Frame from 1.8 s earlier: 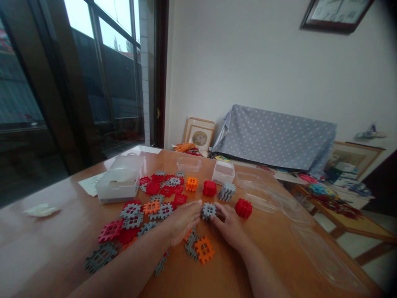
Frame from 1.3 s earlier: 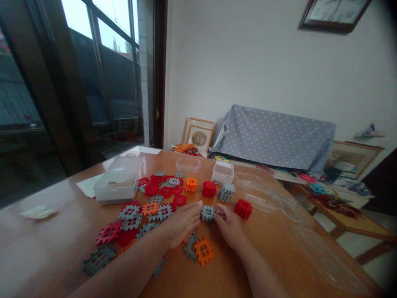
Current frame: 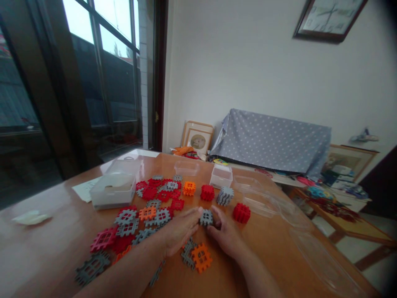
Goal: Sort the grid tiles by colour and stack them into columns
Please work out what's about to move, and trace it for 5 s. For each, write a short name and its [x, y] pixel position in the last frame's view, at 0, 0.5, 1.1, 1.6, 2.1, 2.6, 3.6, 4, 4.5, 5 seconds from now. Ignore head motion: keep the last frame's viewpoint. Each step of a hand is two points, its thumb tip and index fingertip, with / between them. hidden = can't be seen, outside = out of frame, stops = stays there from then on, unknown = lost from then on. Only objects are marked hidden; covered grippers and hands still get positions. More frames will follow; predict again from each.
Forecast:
grey grid tile: [161, 216] [161, 216] [161, 216] [161, 216] [163, 218] [185, 204] [207, 212] [207, 214] stops
left hand: [203, 210]/[210, 210] [204, 210]/[210, 211] [195, 210]/[198, 204] [162, 213]/[163, 209] [160, 217]/[162, 212] [180, 200]/[178, 204] [199, 213]/[198, 214] [199, 209]/[203, 211] [199, 209]/[205, 213] [201, 210]/[206, 214]
right hand: [211, 228]/[212, 207] [210, 225]/[214, 207] [214, 220]/[216, 209] [204, 234]/[201, 232] [202, 237]/[198, 235] [204, 231]/[201, 222] [211, 222]/[214, 206] [212, 221]/[214, 208] [210, 224]/[213, 208] [210, 225]/[212, 219]

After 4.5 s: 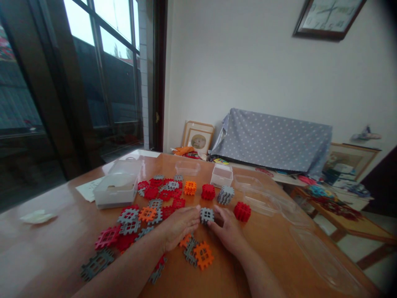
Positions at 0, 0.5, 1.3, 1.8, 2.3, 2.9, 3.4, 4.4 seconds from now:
orange grid tile: [148, 214] [148, 214] [148, 214] [148, 214] [148, 214] [148, 214] [153, 215] [163, 217]
left hand: [200, 207]/[206, 211] [201, 208]/[207, 212] [202, 206]/[207, 208] [203, 205]/[208, 207] [179, 191]/[183, 193] [155, 193]/[155, 198] [160, 222]/[162, 213] [158, 219]/[167, 211]
right hand: [211, 222]/[214, 207] [211, 223]/[213, 217] [212, 222]/[214, 220] [214, 221]/[214, 216] [207, 239]/[210, 236] [200, 265]/[197, 242] [199, 261]/[197, 238] [200, 253]/[198, 239]

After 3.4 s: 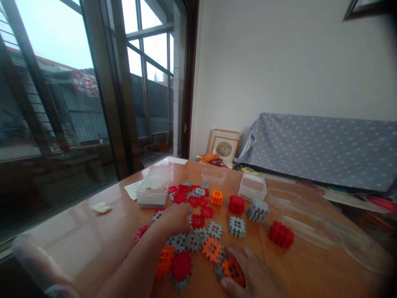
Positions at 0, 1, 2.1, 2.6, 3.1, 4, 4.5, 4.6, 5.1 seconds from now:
orange grid tile: [182, 220] [191, 223] [209, 209] [233, 232] [240, 234] [245, 233] [235, 220] [231, 210] [221, 190]
left hand: [188, 227]/[190, 218] [186, 224]/[194, 218] [204, 208]/[205, 202] [231, 240]/[233, 222] [227, 226]/[226, 215] [221, 230]/[222, 230] [213, 212]/[212, 213] [212, 211]/[211, 211] [208, 206]/[208, 208]
right hand: [228, 281]/[225, 253] [229, 272]/[226, 255] [232, 264]/[229, 250] [236, 250]/[242, 228] [242, 248]/[246, 228] [247, 246]/[250, 226] [240, 233]/[243, 215] [236, 220]/[238, 205] [223, 195]/[227, 186]

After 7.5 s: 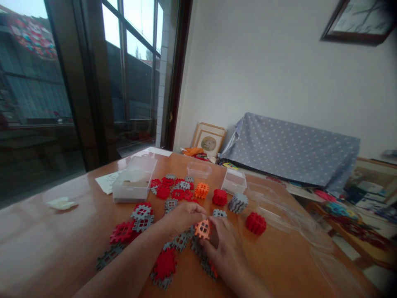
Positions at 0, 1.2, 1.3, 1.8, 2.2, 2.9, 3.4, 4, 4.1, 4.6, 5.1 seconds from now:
orange grid tile: [203, 228] [210, 213] [210, 213] [209, 213] [210, 199] [204, 185] stops
orange grid tile: [215, 272] [215, 272] [215, 272] [215, 272] [215, 272] [215, 272] [215, 272] [215, 272] [218, 261] [219, 261] [223, 232]
left hand: [205, 217]/[207, 218] [205, 213]/[204, 214] [207, 213]/[204, 214] [206, 214]/[203, 214] [199, 201]/[198, 204] [192, 196]/[191, 198] [192, 196]/[192, 199] [199, 204]/[198, 206] [201, 206]/[199, 207] [206, 211]/[205, 214] [223, 234]/[222, 236]
right hand: [206, 240]/[206, 220] [213, 227]/[219, 208] [215, 227]/[220, 208] [215, 225]/[217, 206] [213, 207]/[215, 194] [204, 189]/[208, 182] [211, 189]/[213, 181] [224, 283]/[214, 239] [225, 288]/[213, 242] [229, 280]/[223, 260] [224, 246]/[227, 226]

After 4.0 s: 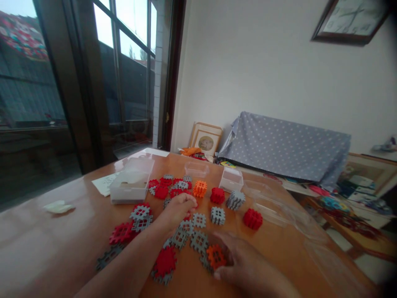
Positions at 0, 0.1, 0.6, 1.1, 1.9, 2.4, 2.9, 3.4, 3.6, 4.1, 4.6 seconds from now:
orange grid tile: [216, 257] [217, 257] [220, 256] [223, 228] [217, 223] [209, 186] [201, 183] stops
left hand: [197, 202]/[196, 204] [199, 203]/[197, 205] [204, 209]/[203, 212] [220, 229]/[220, 231] [215, 223]/[214, 224] [188, 191]/[187, 193] [178, 184]/[178, 187] [178, 185]/[179, 188] [176, 184]/[176, 186] [181, 192]/[180, 193] [187, 216]/[191, 211]
right hand: [222, 276]/[212, 235] [223, 281]/[212, 238] [228, 273]/[221, 255] [222, 241]/[224, 222] [221, 236]/[221, 216] [212, 194]/[215, 185] [204, 186]/[207, 181] [208, 180]/[209, 175] [212, 202]/[210, 196] [238, 220]/[237, 231] [218, 270]/[221, 256]

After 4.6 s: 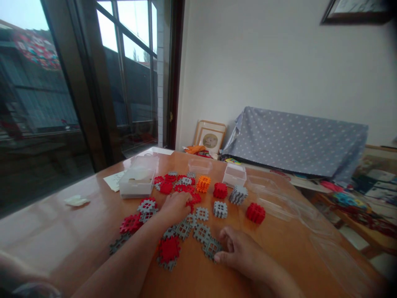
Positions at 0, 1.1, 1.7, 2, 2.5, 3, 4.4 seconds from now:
grey grid tile: [213, 249] [216, 245] [219, 228] [219, 227] [218, 220] [218, 213] [219, 209]
grey grid tile: [202, 233] [202, 233] [205, 218] [203, 214] [198, 220] [202, 226] [202, 226]
left hand: [189, 210]/[193, 205] [197, 215]/[200, 216] [200, 217]/[206, 215] [199, 211]/[202, 211] [197, 215]/[201, 212] [209, 215]/[212, 212] [215, 203]/[219, 203]
right hand: [218, 258]/[222, 246] [221, 257]/[220, 250] [226, 223]/[227, 235] [226, 220]/[225, 234] [225, 224]/[226, 227] [222, 220]/[221, 223] [218, 224]/[214, 222]

